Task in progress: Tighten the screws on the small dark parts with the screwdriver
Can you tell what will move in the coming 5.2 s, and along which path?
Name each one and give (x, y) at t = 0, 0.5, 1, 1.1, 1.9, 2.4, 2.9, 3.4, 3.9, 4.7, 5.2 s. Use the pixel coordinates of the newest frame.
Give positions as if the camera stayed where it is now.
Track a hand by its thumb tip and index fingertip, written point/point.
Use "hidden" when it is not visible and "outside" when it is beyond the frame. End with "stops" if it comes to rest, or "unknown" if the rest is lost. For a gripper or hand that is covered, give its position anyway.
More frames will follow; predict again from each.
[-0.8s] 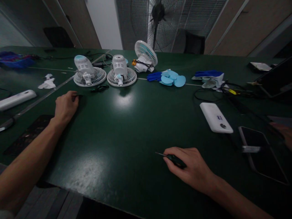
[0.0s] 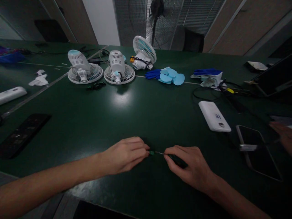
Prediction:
small black-handled screwdriver: (172, 158) (174, 162) (171, 158) (171, 157) (197, 132) (194, 133) (192, 133) (191, 133) (190, 133) stops
small black plastic casing: (147, 152) (150, 155) (148, 155) (149, 154) (153, 157) (156, 159) (110, 114) (75, 98) (74, 98) stops
tiny green circuit board: (152, 153) (155, 156) (154, 152) (155, 153) (158, 158) (160, 161) hidden hidden hidden hidden hidden
left hand: (143, 155)/(149, 156) (147, 161)/(153, 161) (147, 158)/(152, 154) (147, 158)/(152, 153) (179, 179)/(182, 164) (152, 189)/(165, 176) (106, 121)/(113, 112) (79, 98)/(81, 94) (79, 98)/(80, 96) (70, 92)/(66, 90) (67, 93)/(64, 90)
right hand: (168, 158)/(165, 156) (170, 162)/(166, 162) (165, 157)/(161, 158) (167, 156)/(163, 156) (192, 131)/(189, 132) (190, 133)/(185, 133) (189, 134)/(184, 133) (187, 134)/(183, 134) (187, 134)/(182, 134) stops

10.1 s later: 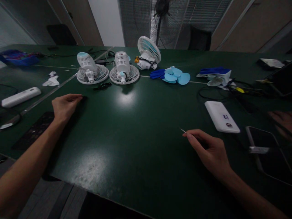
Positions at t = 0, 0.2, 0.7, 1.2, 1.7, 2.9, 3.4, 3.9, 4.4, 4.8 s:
small black-handled screwdriver: (191, 135) (191, 136) (191, 136) (190, 136) (189, 138) (174, 159) (172, 158) (168, 158) (173, 158) (172, 158)
small black plastic casing: (83, 99) (83, 99) (84, 98) (83, 98) (125, 117) (147, 150) stops
left hand: (83, 99)/(80, 95) (83, 100)/(81, 96) (84, 102)/(83, 96) (85, 101)/(82, 96) (121, 121)/(125, 119) (154, 156)/(159, 151) stops
right hand: (188, 137)/(184, 137) (188, 137)/(184, 137) (188, 137)/(184, 137) (188, 138)/(184, 137) (185, 140)/(181, 139) (172, 159)/(168, 158) (171, 158)/(167, 158) (166, 157)/(163, 157) (172, 159)/(167, 158) (172, 159)/(167, 157)

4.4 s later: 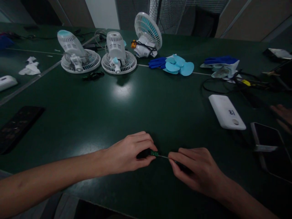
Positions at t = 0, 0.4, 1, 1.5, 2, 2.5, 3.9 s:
small black-handled screwdriver: (175, 161) (174, 160) (170, 160) (181, 155) (181, 156) stops
small black plastic casing: (146, 153) (145, 153) (146, 154) (153, 151) (142, 146) (73, 87) (71, 85)
left hand: (154, 158)/(158, 154) (153, 159)/(157, 154) (153, 159)/(157, 154) (153, 157)/(159, 151) (134, 151)/(146, 145) (74, 91)/(73, 86) (59, 85)/(59, 82)
right hand: (174, 161)/(169, 159) (173, 161)/(168, 159) (168, 159)/(163, 158) (179, 155)/(173, 153) (178, 156)/(172, 153) (178, 158)/(171, 154) (176, 158)/(171, 155)

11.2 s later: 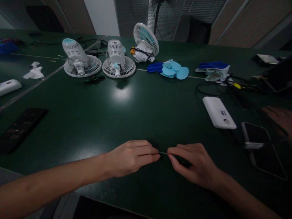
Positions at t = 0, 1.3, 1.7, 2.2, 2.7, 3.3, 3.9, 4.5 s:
small black-handled screwdriver: (175, 157) (170, 159) (172, 160) (170, 161) (177, 156) stops
small black plastic casing: (155, 154) (149, 152) (149, 151) (148, 153) (152, 148) (86, 94) (68, 88) hidden
tiny green circuit board: hidden (153, 153) (153, 153) (153, 153) (140, 151) (126, 148) (126, 148) (73, 86)
left hand: (151, 164)/(174, 164) (153, 158)/(156, 153) (153, 158)/(156, 153) (152, 158)/(156, 154) (151, 154)/(155, 147) (90, 97)/(90, 93) (122, 149)/(130, 135) (76, 90)/(73, 87)
right hand: (172, 157)/(168, 156) (168, 158)/(165, 157) (171, 160)/(166, 157) (171, 163)/(165, 158) (174, 156)/(169, 153) stops

